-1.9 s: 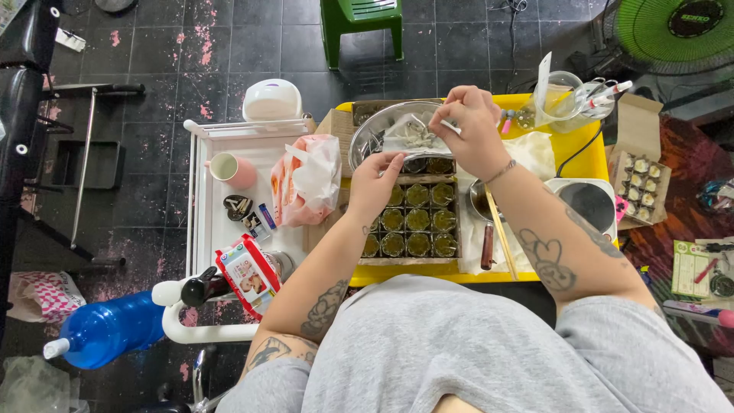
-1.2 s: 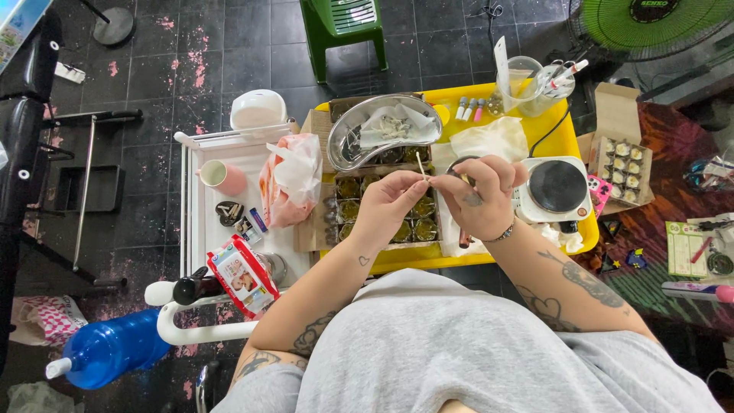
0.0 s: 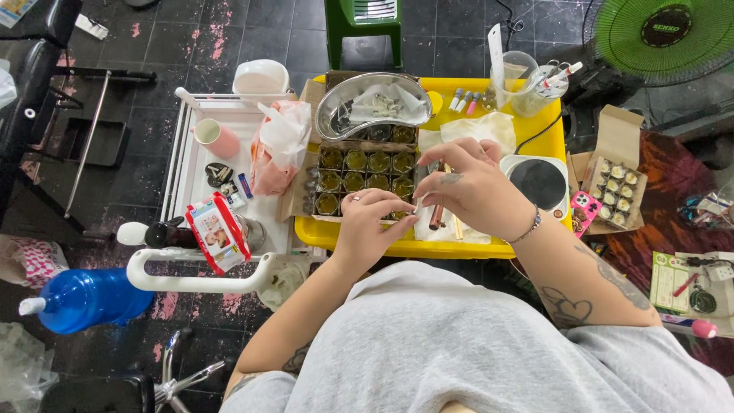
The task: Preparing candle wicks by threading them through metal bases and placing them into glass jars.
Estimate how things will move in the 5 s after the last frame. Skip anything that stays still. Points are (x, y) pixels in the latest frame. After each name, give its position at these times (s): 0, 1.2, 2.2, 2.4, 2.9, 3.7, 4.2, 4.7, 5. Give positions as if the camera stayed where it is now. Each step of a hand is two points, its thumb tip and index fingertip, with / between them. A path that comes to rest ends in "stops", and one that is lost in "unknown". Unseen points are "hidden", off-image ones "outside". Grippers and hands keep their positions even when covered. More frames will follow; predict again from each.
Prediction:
left hand: (415, 222)/(410, 212) (343, 234)/(343, 215) (338, 230)/(339, 213) (337, 228)/(337, 211) (337, 227)/(337, 210) (339, 226)/(340, 210) (341, 223)/(341, 208) (342, 220)/(343, 205) (341, 217)/(341, 202)
right hand: (427, 206)/(422, 200) (392, 205)/(397, 204) (392, 208)/(395, 208) (391, 208)/(394, 207) (391, 208)/(393, 204) (392, 207)/(394, 204) (392, 208)/(395, 204) (393, 208)/(394, 202) (409, 169)/(410, 161)

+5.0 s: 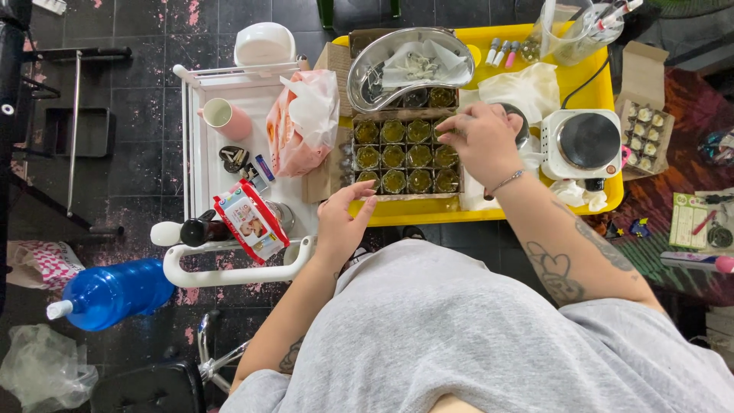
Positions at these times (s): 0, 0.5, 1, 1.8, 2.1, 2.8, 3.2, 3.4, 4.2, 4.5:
short white candle wick with metal base: hidden hidden hidden (420, 101) (443, 144) (455, 186) (452, 204) (453, 200) (451, 210) (450, 211)
left hand: (374, 200)/(370, 183) (370, 194)/(365, 179) (375, 188)/(367, 175) (403, 159)/(410, 150) (435, 163)/(442, 157) (444, 204)/(440, 202) (447, 217)/(443, 212) (448, 216)/(443, 212) (445, 225)/(440, 218) (443, 227)/(439, 219)
right hand: (441, 141)/(441, 132) (429, 68)/(424, 64) (406, 83)/(406, 77) (431, 117)/(433, 111) (448, 161)/(454, 158) (452, 200)/(445, 198) (450, 207)/(449, 203) (452, 205)/(448, 193) (460, 205)/(456, 193) (457, 209)/(453, 203)

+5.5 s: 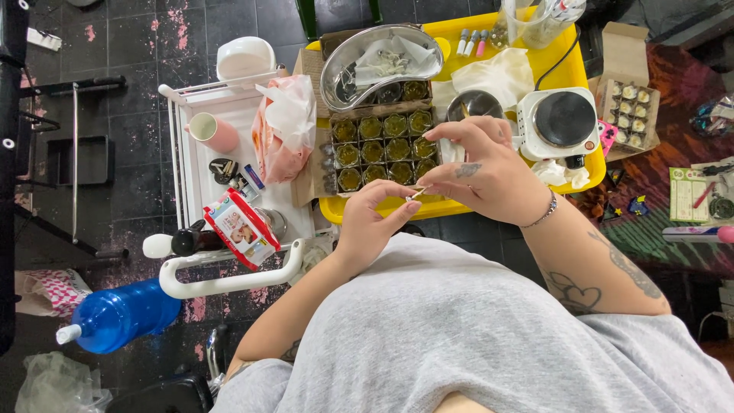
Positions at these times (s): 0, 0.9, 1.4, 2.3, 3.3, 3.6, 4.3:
short white candle wick with metal base: (415, 195) (413, 191) (410, 196) (392, 183) hidden hidden hidden
left hand: (416, 205)/(413, 195) (401, 202)/(415, 204) (403, 205)/(415, 209) (372, 188)/(404, 194) (316, 207)/(334, 198) stops
right hand: (432, 194)/(423, 186) (425, 192)/(414, 181) (423, 195)/(415, 185) (412, 176)/(406, 174) (378, 119)/(381, 117) stops

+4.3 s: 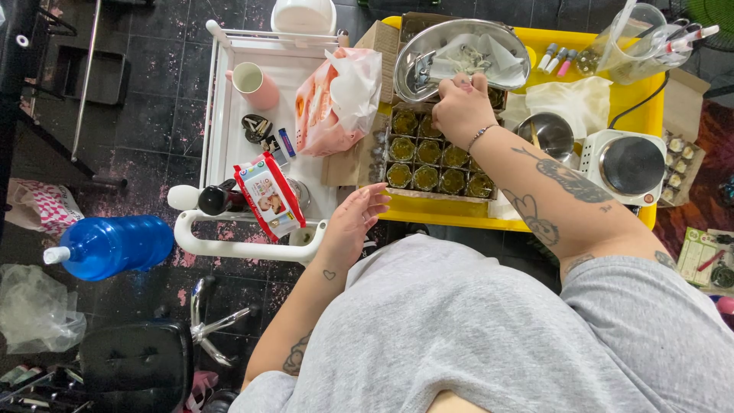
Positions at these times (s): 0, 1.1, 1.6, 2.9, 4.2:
left hand: (365, 194)/(381, 187) (368, 192)/(384, 185) (369, 190)/(385, 183) (428, 184)/(441, 177) (395, 168)/(411, 164)
right hand: (439, 126)/(440, 123) (439, 127)/(439, 124) (442, 124)/(437, 121) (471, 100)/(472, 93) (451, 135)/(442, 125)

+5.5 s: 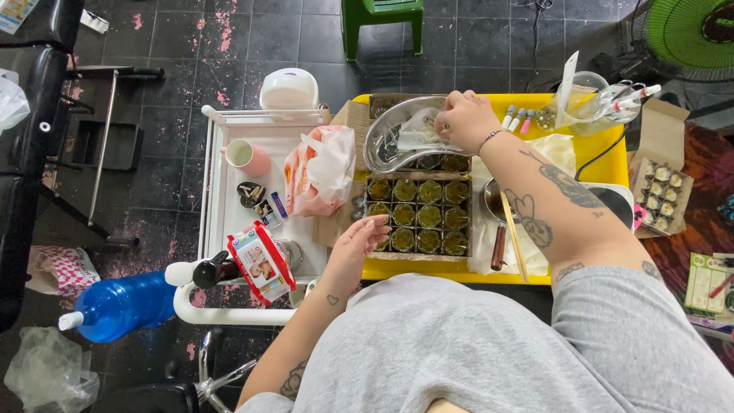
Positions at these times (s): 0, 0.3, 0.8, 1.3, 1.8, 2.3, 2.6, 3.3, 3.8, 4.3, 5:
short white candle wick with metal base: hidden hidden hidden (458, 104) (463, 156) (463, 224) (461, 239) (475, 249) (476, 253) (478, 260) (484, 265)
left hand: (370, 225)/(384, 218) (372, 225)/(386, 218) (369, 225)/(382, 218) (372, 223)/(386, 216) (410, 206)/(405, 180) (457, 237)/(452, 234) (457, 243)/(453, 240) (459, 253)/(466, 256) (460, 252)/(462, 257) (464, 254)/(464, 252) (483, 280)/(478, 260)
right hand: (444, 140)/(438, 134) (441, 142)/(439, 131) (442, 131)/(436, 130) (448, 112)/(449, 110) (442, 159)/(447, 155) (475, 217)/(483, 210) (486, 241)/(494, 218) (469, 264)/(485, 248) (490, 255)/(495, 250) (486, 267)/(488, 258) (491, 271)/(491, 259)

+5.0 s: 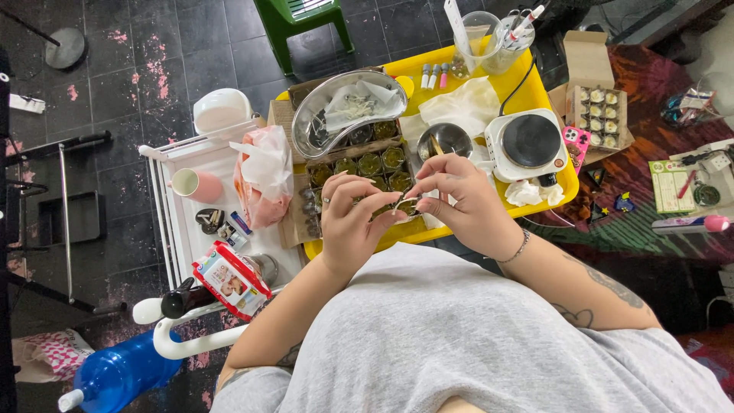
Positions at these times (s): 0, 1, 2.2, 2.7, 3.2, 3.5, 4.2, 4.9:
short white candle wick with metal base: (405, 202) (408, 211) (411, 223) (411, 222) (403, 213) hidden hidden hidden
left hand: (408, 216)/(393, 196) (396, 219)/(392, 205) (399, 234)/(397, 222) (400, 225)/(395, 214) (388, 219)/(384, 211) (359, 212)/(352, 208) (332, 185)/(326, 189) (340, 187)/(331, 192)
right hand: (416, 206)/(413, 195) (423, 213)/(412, 207) (422, 219)/(410, 214) (423, 222)/(409, 215) (422, 217)/(406, 208) (425, 209)/(411, 200) (419, 214)/(405, 206) (425, 216)/(411, 208)

